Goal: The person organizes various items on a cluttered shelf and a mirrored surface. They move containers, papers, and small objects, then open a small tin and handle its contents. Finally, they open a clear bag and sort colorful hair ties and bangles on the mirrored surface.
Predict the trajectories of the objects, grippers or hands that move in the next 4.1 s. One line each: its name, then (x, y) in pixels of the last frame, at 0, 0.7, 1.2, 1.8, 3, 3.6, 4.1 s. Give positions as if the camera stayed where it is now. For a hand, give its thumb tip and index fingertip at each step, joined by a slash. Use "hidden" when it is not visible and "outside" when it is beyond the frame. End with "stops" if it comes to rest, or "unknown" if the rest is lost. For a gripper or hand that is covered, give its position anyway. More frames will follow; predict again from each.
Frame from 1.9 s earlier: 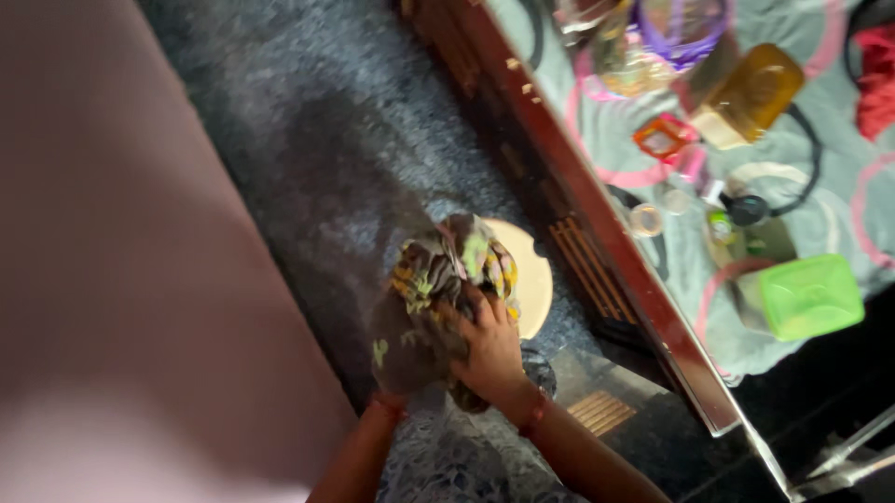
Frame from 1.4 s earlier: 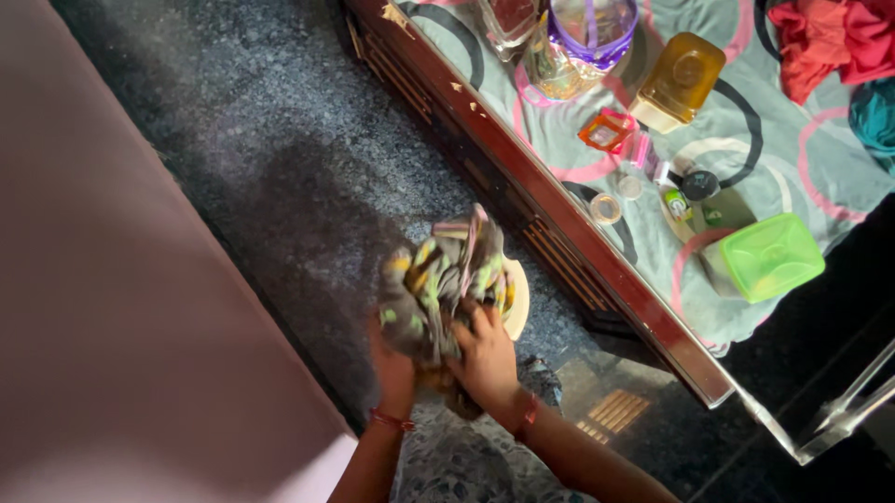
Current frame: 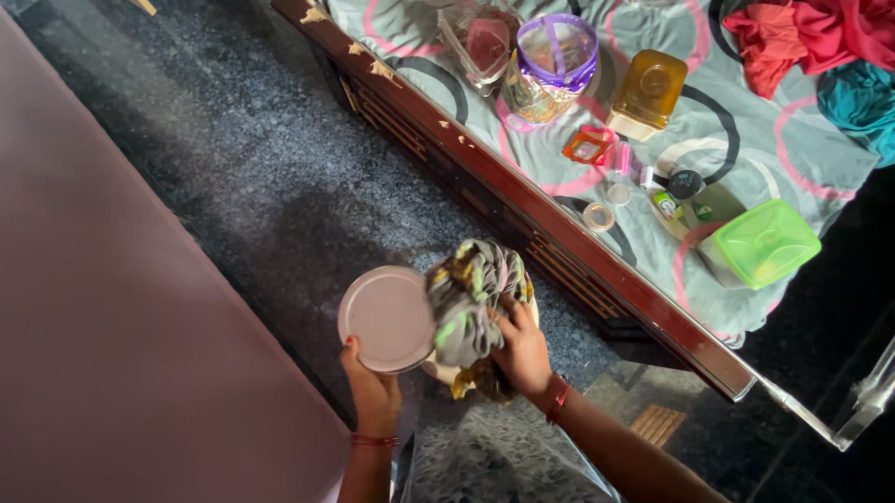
dark floral cloth: (475, 307) (501, 315) (425, 297) stops
round steel tin: (390, 327) (482, 394) (550, 471) (582, 472) (559, 414) (619, 396) (627, 414)
round steel tin lid: (389, 319) (483, 388) (551, 467) (583, 470) (562, 413) (668, 416) (712, 456)
left hand: (347, 341)/(368, 319) (433, 355)/(455, 346) (528, 390)/(540, 390) (564, 388)/(576, 381) (564, 332)/(573, 339) (638, 326)/(645, 362) (676, 351)/(683, 390)
right hand: (490, 348)/(484, 307) (535, 341)/(528, 329) (577, 414)/(574, 403) (611, 416)/(627, 413) (669, 356)/(681, 369) (596, 443)/(702, 371) (658, 499)/(755, 438)

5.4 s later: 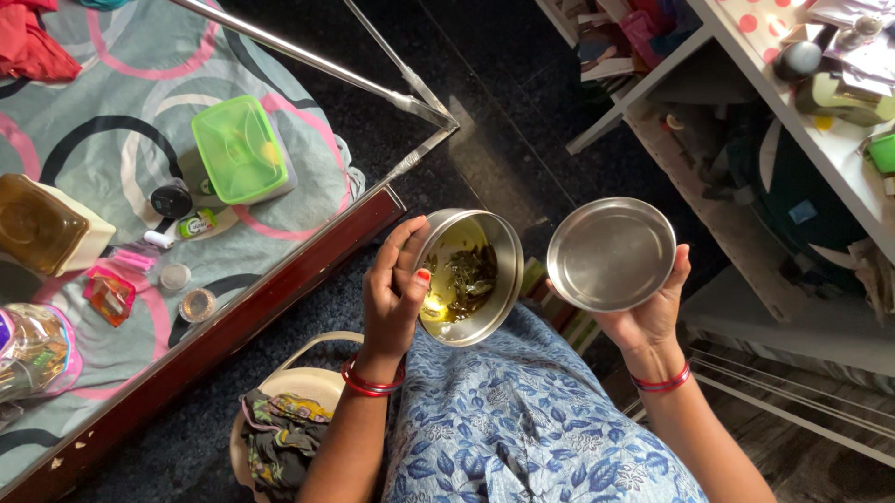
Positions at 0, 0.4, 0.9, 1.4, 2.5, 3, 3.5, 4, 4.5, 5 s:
round steel tin: (466, 277) (460, 276) (459, 278) (458, 280) (447, 281) (441, 281) (445, 286) (450, 294) (463, 305) (457, 313)
round steel tin lid: (611, 254) (601, 258) (596, 259) (595, 260) (460, 282) (445, 279) (450, 282) (455, 289) (466, 301) (459, 310)
left hand: (424, 274)/(418, 222) (426, 274)/(415, 224) (427, 276)/(416, 226) (426, 282)/(415, 230) (393, 277)/(402, 241) (381, 282)/(401, 242) (417, 296)/(409, 248) (414, 291)/(421, 247) (427, 286)/(447, 252) (423, 288)/(440, 260)
right hand: (688, 249)/(615, 221) (675, 250)/(604, 224) (669, 251)/(601, 227) (668, 251)/(598, 230) (437, 362)/(456, 241) (416, 355)/(438, 239) (419, 356)/(427, 241) (424, 356)/(459, 252) (510, 304)/(521, 266) (506, 314)/(517, 279)

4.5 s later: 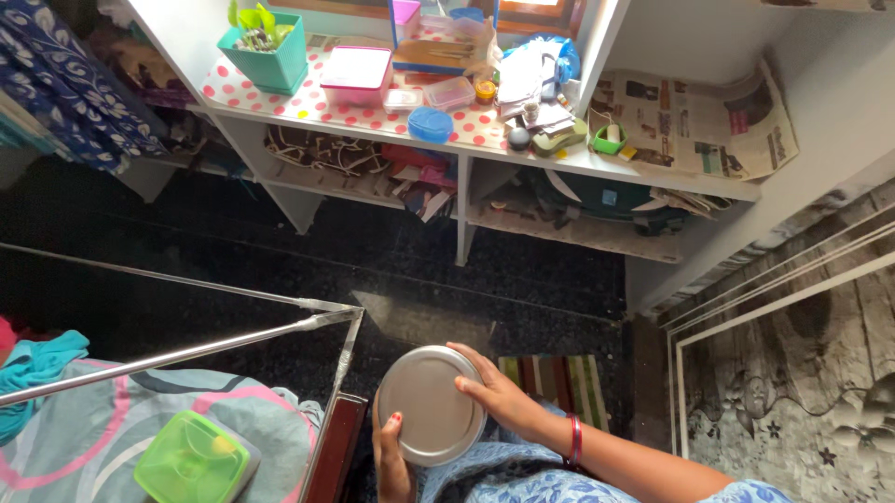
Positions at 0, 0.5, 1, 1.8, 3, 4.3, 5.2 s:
round steel tin: (431, 408) (432, 418) (439, 442) (527, 296) (603, 110) hidden hidden
round steel tin lid: (431, 404) (432, 414) (440, 438) (528, 291) (600, 101) hidden hidden
left hand: (396, 416)/(393, 379) (395, 421)/(394, 389) (405, 406)/(411, 394) (437, 328)/(436, 319) (506, 238)/(497, 240) (464, 459)/(452, 448) (422, 392)/(413, 391)
right hand: (457, 380)/(449, 348) (462, 389)/(453, 359) (457, 407)/(443, 377) (565, 289)/(548, 292) (616, 106)/(614, 111) (474, 386)/(468, 385) (427, 308)/(422, 310)

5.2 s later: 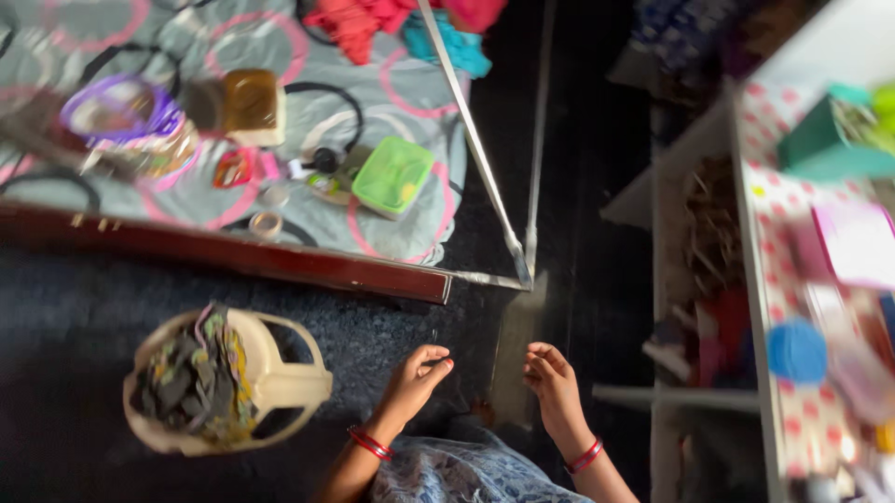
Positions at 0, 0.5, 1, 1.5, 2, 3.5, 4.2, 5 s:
round black compact: (326, 159) (326, 159) (326, 159) (326, 159) (326, 159) (212, 119) (233, 136) (185, 148)
small clear box of beads: hidden hidden hidden hidden hidden (328, 131) (269, 180) (201, 186)
round clear container with peach rim: (266, 225) (266, 225) (266, 225) (266, 225) (266, 225) (266, 225) (266, 225) (265, 163)
left hand: (447, 363)/(446, 353) (393, 348)/(393, 343) (245, 324)/(255, 319) (195, 278)/(210, 276) (215, 201)/(222, 204) (222, 157)/(226, 164) (236, 163)/(244, 171) (189, 188)/(201, 195)
right hand: (532, 355)/(529, 350) (498, 296)/(496, 293) (340, 294)/(337, 292) (322, 234)/(322, 236) (330, 180)/(330, 170) (328, 140)/(331, 123) (282, 176)/(281, 177) (286, 188)/(279, 185)

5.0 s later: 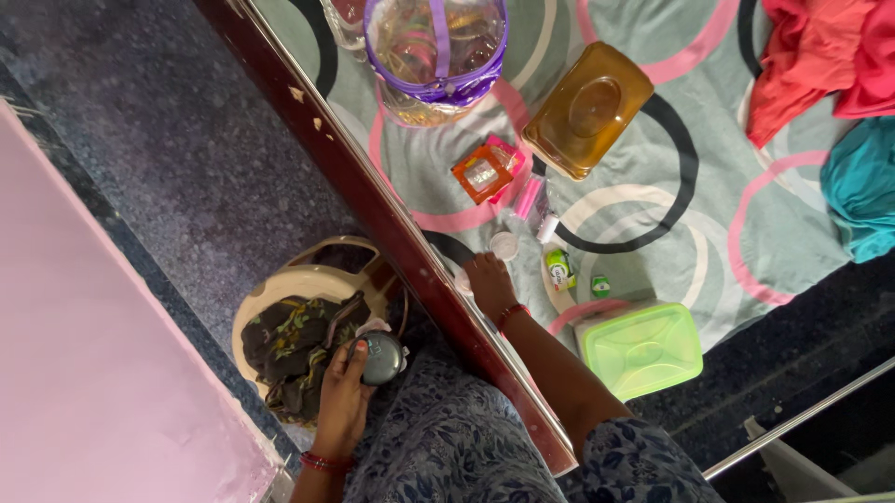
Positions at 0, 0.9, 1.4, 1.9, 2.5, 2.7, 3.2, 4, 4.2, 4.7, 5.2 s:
round black compact: (376, 356) (406, 376) (520, 446) outside outside outside outside outside outside outside outside
small clear box of beads: (375, 330) (433, 449) outside outside outside outside outside outside outside outside outside
round clear container with peach rim: (467, 279) outside outside outside outside outside outside outside stops
left hand: (359, 344)/(370, 337) (411, 419)/(426, 411) outside outside outside outside outside outside outside outside outside
right hand: (474, 283)/(467, 269) outside outside outside outside outside outside outside outside outside outside

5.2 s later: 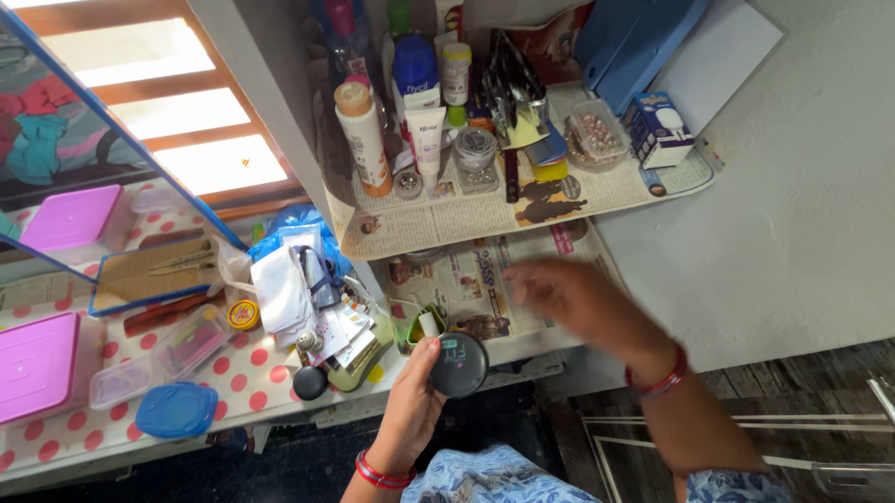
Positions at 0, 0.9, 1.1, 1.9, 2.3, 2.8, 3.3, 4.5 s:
round black compact: (457, 365) (565, 49) (544, 42) (565, 68) hidden hidden hidden hidden
left hand: (433, 343)/(456, 339) (414, 341)/(439, 333) (402, 346)/(423, 337) (432, 363)/(445, 354) (429, 399)/(437, 394) (408, 482)/(417, 468) outside outside
right hand: (524, 301)/(509, 269) (561, 94)/(583, 32) (553, 69)/(566, 3) (575, 151)/(567, 131) (478, 373)/(462, 362) (440, 449)/(417, 439) outside outside

